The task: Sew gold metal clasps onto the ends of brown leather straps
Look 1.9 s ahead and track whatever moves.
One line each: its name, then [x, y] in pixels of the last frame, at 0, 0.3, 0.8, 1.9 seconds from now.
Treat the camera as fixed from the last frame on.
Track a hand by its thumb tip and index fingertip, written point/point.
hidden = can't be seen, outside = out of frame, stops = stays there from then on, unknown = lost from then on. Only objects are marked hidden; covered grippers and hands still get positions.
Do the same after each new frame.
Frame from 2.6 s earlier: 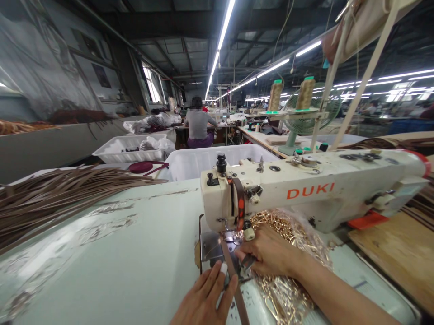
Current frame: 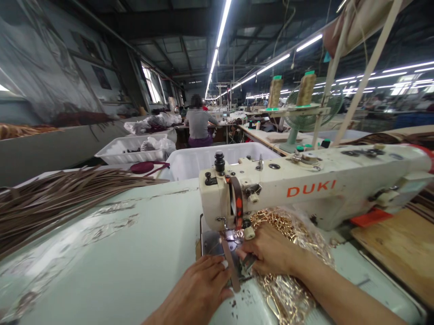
brown leather strap: [229, 264] [228, 253] [212, 234] [183, 212]
left hand: [236, 293]/[236, 274] [231, 260]/[234, 261] [225, 243]/[228, 230] [221, 263]/[222, 238]
right hand: [243, 253]/[255, 259] [242, 253]/[254, 258] [243, 255]/[253, 259] [240, 257]/[246, 260]

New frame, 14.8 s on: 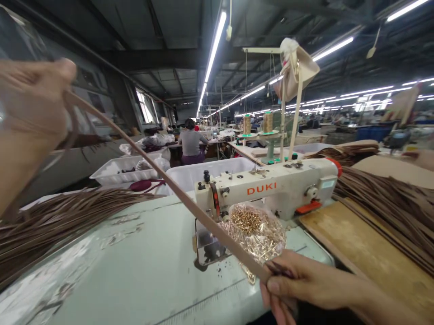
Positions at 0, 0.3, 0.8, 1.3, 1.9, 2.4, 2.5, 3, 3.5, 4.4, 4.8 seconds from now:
brown leather strap: [173, 187] [170, 257] [112, 261] [122, 252] [127, 260] [119, 272] [113, 274] [119, 285] [122, 294] [106, 256] [116, 238]
gold metal clasp: hidden hidden hidden hidden [232, 264] [219, 281] [219, 283] [226, 303] [228, 303] [218, 257] hidden
small dark red-handled scissors: [282, 270] [254, 270] hidden hidden [252, 269] [238, 296] [243, 287] [250, 292] [247, 303] hidden hidden
right hand: [272, 285]/[272, 309] [244, 274]/[245, 286] [240, 217]/[243, 223] [245, 219]/[247, 221] [237, 267]/[238, 273] [234, 295]/[224, 295] [230, 291]/[229, 297] [233, 305]/[237, 308] [224, 308]/[226, 317] [220, 257]/[223, 263] [218, 250]/[213, 255]

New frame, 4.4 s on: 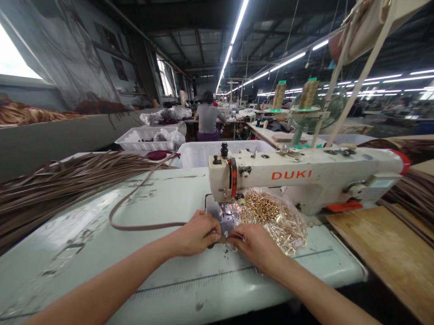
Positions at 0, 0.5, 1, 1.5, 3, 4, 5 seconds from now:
brown leather strap: [111, 217] [125, 200] [131, 196] [151, 179] [155, 178] stops
left hand: [218, 238]/[219, 242] [217, 228]/[215, 228] [216, 233]/[220, 233] [220, 216]/[224, 215] [221, 217]/[223, 217] [216, 218]/[223, 215] [217, 210]/[218, 214]
right hand: [229, 240]/[231, 247] [226, 232]/[220, 235] [225, 231]/[226, 236] [232, 223]/[224, 218] [237, 222]/[229, 219] [243, 218]/[236, 217] [229, 228]/[228, 225]

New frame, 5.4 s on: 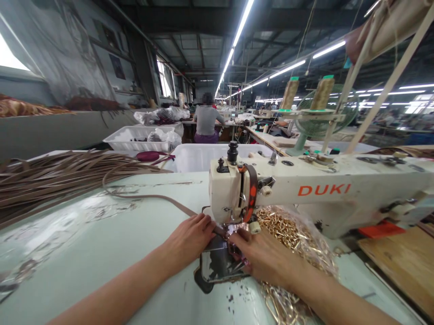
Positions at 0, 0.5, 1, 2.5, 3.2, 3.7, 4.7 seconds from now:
brown leather strap: [119, 195] [126, 190] [126, 189] [95, 227] [89, 223] [94, 226] [152, 262]
gold metal clasp: [229, 239] [231, 240] [234, 240] [239, 234] [237, 231] [236, 230] hidden
left hand: [214, 234]/[215, 234] [214, 227]/[220, 227] [216, 235]/[213, 237] [219, 238]/[231, 239] [221, 233]/[231, 238] [221, 232]/[230, 236] [218, 251]/[228, 255]
right hand: [246, 258]/[231, 240] [240, 255]/[231, 245] [253, 241]/[233, 230] [243, 235]/[243, 236] [244, 230]/[245, 234] [245, 230]/[247, 235] unknown

